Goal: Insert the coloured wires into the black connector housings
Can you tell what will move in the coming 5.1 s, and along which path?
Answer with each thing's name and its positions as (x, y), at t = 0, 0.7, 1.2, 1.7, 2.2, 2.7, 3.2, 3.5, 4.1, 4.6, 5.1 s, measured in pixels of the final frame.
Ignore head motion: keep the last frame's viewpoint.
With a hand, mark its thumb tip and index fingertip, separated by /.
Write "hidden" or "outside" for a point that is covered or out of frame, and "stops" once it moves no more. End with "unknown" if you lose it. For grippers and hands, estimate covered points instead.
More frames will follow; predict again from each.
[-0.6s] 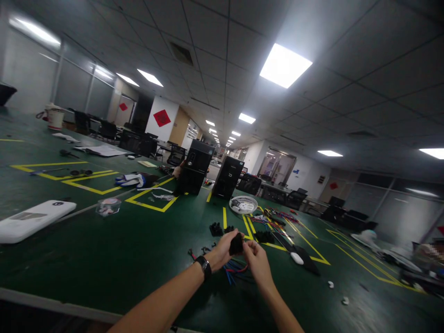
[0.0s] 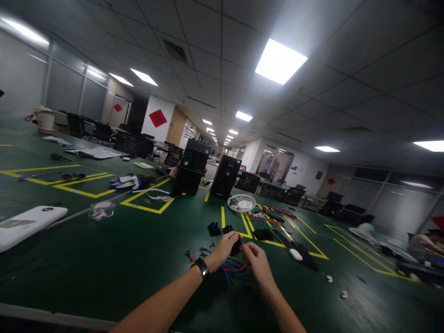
black connector housing: (236, 246) (237, 245) (207, 217) (232, 239) (241, 231) stops
red wire: (236, 270) (236, 270) (236, 270) (236, 270) (236, 270) (213, 263) (295, 280) (314, 245) (293, 251) (276, 256) (281, 253)
bunch of long blue wires: (231, 269) (231, 269) (231, 269) (231, 269) (231, 269) (239, 262) (322, 297) (331, 304) stops
left hand: (240, 234)/(242, 239) (240, 233)/(242, 241) (202, 211)/(212, 211) (226, 221)/(232, 229) (219, 215)/(222, 215) (209, 211)/(212, 211) (223, 226)/(225, 226) (219, 232)/(219, 225) (218, 233)/(215, 226) (221, 233)/(218, 222) (221, 234)/(223, 225)
right hand: (242, 245)/(244, 253) (239, 244)/(243, 256) (228, 243)/(226, 255) (232, 245)/(231, 225) (241, 232)/(241, 223) (229, 265)/(223, 265) (309, 291)/(301, 287) (319, 257)/(312, 250) (241, 226)/(237, 234) (258, 227)/(254, 228) (259, 239)/(258, 237)

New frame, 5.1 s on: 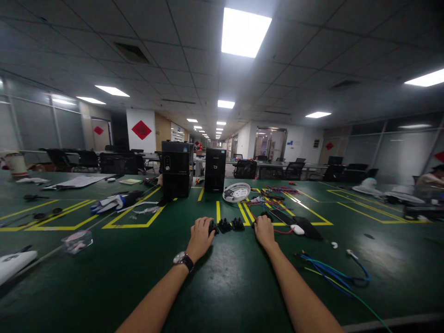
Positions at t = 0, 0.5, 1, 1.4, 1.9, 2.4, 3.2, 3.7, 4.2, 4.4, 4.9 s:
black connector housing: (258, 223) (224, 225) (210, 229) (210, 228) (212, 229) (216, 231) (199, 221) (222, 233) (251, 225) stops
red wire: (280, 232) (267, 236) (248, 242) (251, 243) (254, 245) (257, 246) (251, 245) (216, 268) (237, 241) (236, 243) (242, 254)
left hand: (213, 230)/(214, 220) (217, 220)/(224, 220) (204, 218)/(212, 215) (207, 218)/(217, 215) (208, 220)/(220, 216) (214, 221)/(222, 222) (193, 213)/(201, 211) (214, 219)/(222, 221) (235, 258)/(242, 255) (237, 262)/(247, 264) (230, 261)/(245, 261)
right hand: (256, 224)/(255, 222) (229, 223)/(232, 229) (220, 229)/(216, 232) (221, 224)/(218, 235) (219, 226)/(220, 242) (219, 227)/(224, 243) (216, 236)/(221, 252) (220, 243)/(219, 221) (251, 226)/(257, 214) (258, 219)/(262, 213) (266, 224)/(266, 218)

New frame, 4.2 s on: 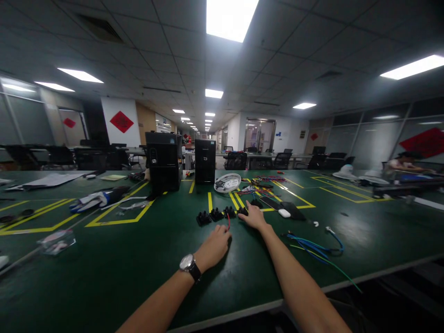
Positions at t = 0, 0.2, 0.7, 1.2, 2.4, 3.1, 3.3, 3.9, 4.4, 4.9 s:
black connector housing: (256, 203) (256, 205) (256, 207) (216, 214) (211, 222) (211, 221) (212, 221) (213, 220) (216, 222) (218, 222)
red wire: (228, 227) (228, 228) (233, 238) (219, 255) stops
long green-yellow wire: (327, 262) (327, 262) (327, 262) (327, 262) (218, 279) (232, 263) hidden hidden hidden hidden
left hand: (227, 243)/(234, 239) (229, 245)/(239, 246) (222, 246)/(237, 244) (211, 209)/(215, 208) (211, 211)/(217, 210) (210, 210)/(216, 210) (210, 211)/(217, 210) (210, 209)/(217, 210) (213, 211)/(219, 212) (213, 211)/(221, 213)
right hand: (242, 212)/(248, 201) (249, 206)/(252, 200) (256, 210)/(256, 205) (217, 215)/(220, 208) (216, 223)/(222, 227) (220, 217)/(225, 223) (218, 220)/(224, 228) (219, 218)/(224, 227) (222, 216)/(227, 223) (223, 216)/(229, 223)

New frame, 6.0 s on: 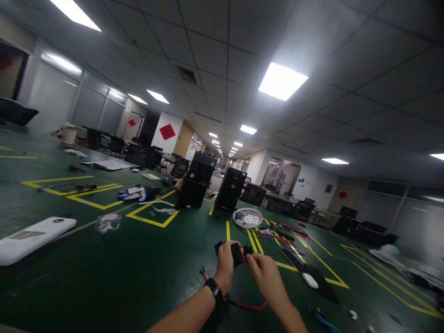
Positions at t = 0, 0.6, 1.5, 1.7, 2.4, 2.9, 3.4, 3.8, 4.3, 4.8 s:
black connector housing: (219, 248) (226, 249) (236, 251) (234, 252) (228, 252) (222, 246) (226, 248) stops
black connector housing: (236, 255) (233, 254) (279, 267) stops
short yellow wire: hidden hidden hidden hidden (357, 272) (246, 253) (237, 247) stops
left hand: (231, 242)/(236, 243) (227, 234)/(235, 243) (238, 258)/(238, 245) (236, 260)/(236, 249) (237, 262)/(228, 243) (221, 239)/(223, 235) (226, 238)/(230, 236) (230, 240)/(235, 238) (231, 243)/(233, 239) (232, 244)/(233, 239)
right hand: (244, 253)/(246, 270) (234, 264)/(233, 242) (290, 273)/(287, 261) (324, 316)/(317, 305) (347, 273)/(345, 268) (249, 237)/(247, 237) (234, 248)/(232, 259) (234, 249)/(231, 264) (232, 252)/(229, 264) (230, 253)/(228, 266)

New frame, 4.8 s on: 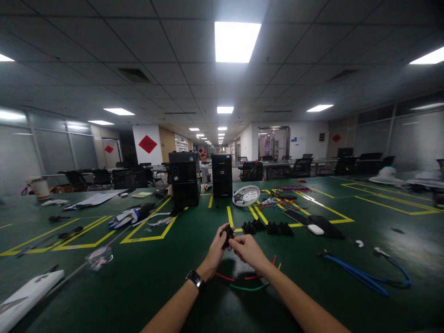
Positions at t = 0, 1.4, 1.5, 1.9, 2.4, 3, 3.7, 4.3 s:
black connector housing: (228, 236) (227, 236) (225, 233) (217, 232) (210, 241) (214, 233) stops
black connector housing: (248, 228) (248, 228) (248, 228) (248, 228) (248, 228) (248, 228) (246, 229) (230, 240)
short yellow wire: (236, 232) hidden hidden hidden (233, 270) stops
left hand: (226, 231)/(229, 225) (225, 230)/(229, 224) (222, 228)/(228, 222) (211, 223)/(215, 215) (206, 227)/(210, 228) (214, 221)/(215, 220) (250, 237)/(248, 225) (240, 247)/(224, 223)
right hand: (228, 239)/(231, 251) (228, 237)/(232, 257) (227, 236)/(231, 254) (224, 237)/(224, 250) (243, 245)/(243, 247) (329, 250)/(327, 254) (333, 256)/(330, 257) (274, 220)/(271, 220)

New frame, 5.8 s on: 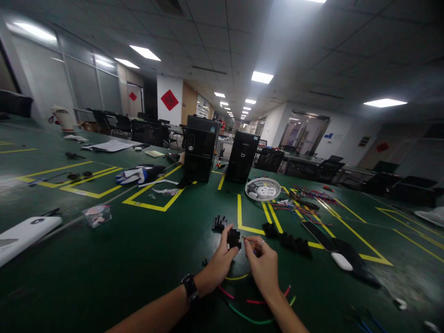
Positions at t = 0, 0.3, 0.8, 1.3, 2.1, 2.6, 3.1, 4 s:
black connector housing: (219, 224) (219, 224) (219, 224) (219, 224) (219, 224) (219, 224) (223, 223) (227, 231)
black connector housing: (234, 239) (234, 239) (236, 242) (232, 239) (201, 218) (233, 246) (235, 229) hidden
short blue wire: (246, 240) (243, 243) (244, 248) (241, 249) (220, 260) (222, 294) stops
left hand: (238, 247)/(232, 224) (238, 248)/(233, 225) (238, 255)/(235, 227) (236, 241)/(238, 227) (194, 212)/(202, 212) (229, 227)/(233, 228) (222, 225)/(224, 218) (225, 228)/(233, 226)
right hand: (245, 242)/(244, 243) (243, 244)/(241, 245) (244, 251)/(240, 251) (243, 253)/(237, 252) (232, 261)/(224, 258) (230, 256)/(233, 232) (241, 230)/(243, 217) (293, 280)/(286, 258)

